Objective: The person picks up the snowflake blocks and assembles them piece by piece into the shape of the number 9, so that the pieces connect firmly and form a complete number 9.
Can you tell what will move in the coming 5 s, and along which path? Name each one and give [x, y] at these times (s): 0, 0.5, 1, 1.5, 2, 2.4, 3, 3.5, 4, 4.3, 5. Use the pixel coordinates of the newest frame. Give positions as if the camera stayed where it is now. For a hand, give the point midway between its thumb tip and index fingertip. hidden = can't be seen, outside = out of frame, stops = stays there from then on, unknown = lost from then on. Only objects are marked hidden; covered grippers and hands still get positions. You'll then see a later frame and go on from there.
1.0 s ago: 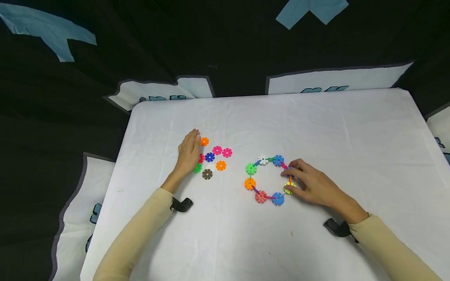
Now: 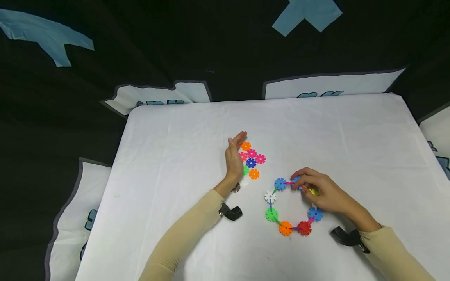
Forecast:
multicolored snowflake block ring: [293, 206] [301, 203] [295, 207] [255, 213] [228, 210] [219, 196] [225, 191] [228, 190] [227, 188] [227, 188] [232, 189]
brown snowflake block: [236, 187] [235, 187] [250, 192] [250, 192] [250, 191] [250, 191] [264, 196] [262, 191] [260, 185] [255, 186] [259, 187]
white snowflake block: [245, 181] [250, 183] [256, 183] hidden hidden hidden hidden hidden hidden hidden hidden
orange snowflake block: [254, 174] [271, 178] stops
green snowflake block: [245, 170] [265, 170] stops
dark blue snowflake block: [251, 163] [272, 160] stops
pink snowflake block: [261, 158] [282, 159] stops
pink snowflake block: [252, 154] [275, 152] stops
coral pink snowflake block: [243, 156] [263, 154] stops
orange snowflake block: [246, 146] [269, 144] stops
left hand: [233, 136] [222, 144] [240, 146] [239, 188] [226, 184] [219, 173] [233, 172] [238, 174] [242, 181] [241, 181] [247, 182]
right hand: [292, 190] [296, 186] [291, 190] [257, 193] [249, 186] [258, 181] [258, 188] [264, 185] [257, 181] [255, 181] [254, 184]

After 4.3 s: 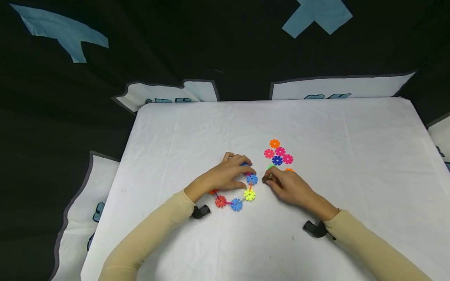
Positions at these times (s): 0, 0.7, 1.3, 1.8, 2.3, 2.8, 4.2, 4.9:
multicolored snowflake block ring: [232, 186] [237, 187] [236, 186] [234, 181] [233, 180] [233, 179] [232, 170] [233, 170]
white snowflake block: hidden hidden hidden hidden [282, 180] [272, 183] [265, 182] [265, 181]
left hand: [246, 180] [252, 181] [251, 178] [249, 174] [257, 184] [256, 180] [253, 176] [259, 182]
right hand: [260, 180] [259, 182] [260, 177] [272, 178] [276, 181] [267, 182] [268, 175] [285, 175]

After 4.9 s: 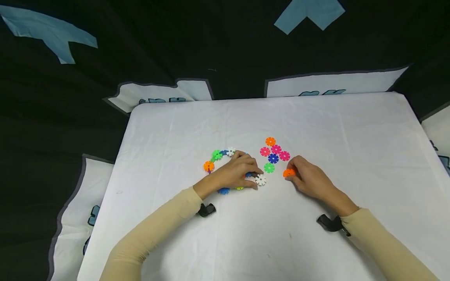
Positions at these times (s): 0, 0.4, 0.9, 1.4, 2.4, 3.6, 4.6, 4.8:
orange snowflake block: [289, 173] [275, 180] [270, 181] [267, 180] [263, 183] [262, 183] [258, 181] [259, 178]
green snowflake block: [269, 168] [269, 168] [269, 168] [269, 168] [277, 178] [267, 187] [264, 187] [266, 183]
dark blue snowflake block: [273, 158] [273, 158] [273, 158] [273, 158] [273, 158] [273, 158] [279, 164] [283, 173]
right hand: [281, 174] [269, 182] [266, 185] [263, 185] [272, 177] [264, 187] [275, 166] [277, 175]

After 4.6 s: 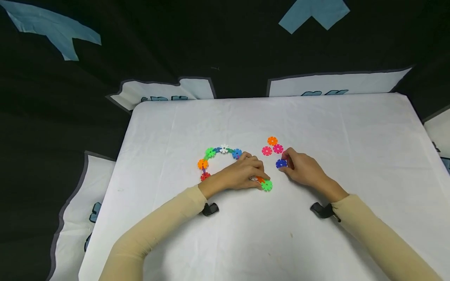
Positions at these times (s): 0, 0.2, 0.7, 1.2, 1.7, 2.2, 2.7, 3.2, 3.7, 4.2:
dark blue snowflake block: [281, 164] [285, 172] [275, 190] [273, 189] [273, 189] [271, 188] [270, 188] [269, 188] [270, 190] [265, 190]
right hand: [277, 165] [279, 174] [269, 190] [265, 192] [267, 193] [265, 192] [264, 191] [261, 189] [264, 192] [270, 175]

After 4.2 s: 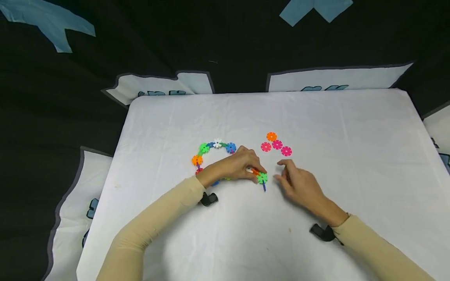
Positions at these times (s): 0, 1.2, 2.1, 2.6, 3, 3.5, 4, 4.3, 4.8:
pink snowflake block: [286, 151] [272, 193] [271, 192] stops
right hand: [269, 171] [267, 192] [267, 190] [263, 190] stops

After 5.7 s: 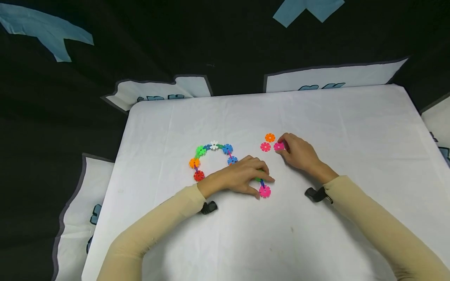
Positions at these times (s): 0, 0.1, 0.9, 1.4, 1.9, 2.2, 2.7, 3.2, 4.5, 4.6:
multicolored snowflake block ring: [214, 165] [214, 165] [211, 165] [207, 163] [197, 158] stops
green snowflake block: [259, 179] [259, 177] [256, 174] [255, 168] [243, 146] [244, 146] hidden hidden [240, 149] [240, 150]
dark blue snowflake block: [262, 183] [262, 184] [260, 178] [259, 178] [248, 150] stops
pink snowflake block: [265, 191] [265, 191] [262, 186] [262, 185] [254, 155] stops
pink snowflake block: [279, 146] [281, 148] [279, 177] [290, 163] [278, 157] [274, 155] [265, 157] [261, 158] stops
left hand: [261, 189] [261, 191] [256, 183] [258, 181] [249, 155] [251, 155] [248, 154] stops
right hand: [273, 148] [276, 149] [274, 177] [283, 166] [271, 158] [265, 157] [260, 159] [258, 161] stops

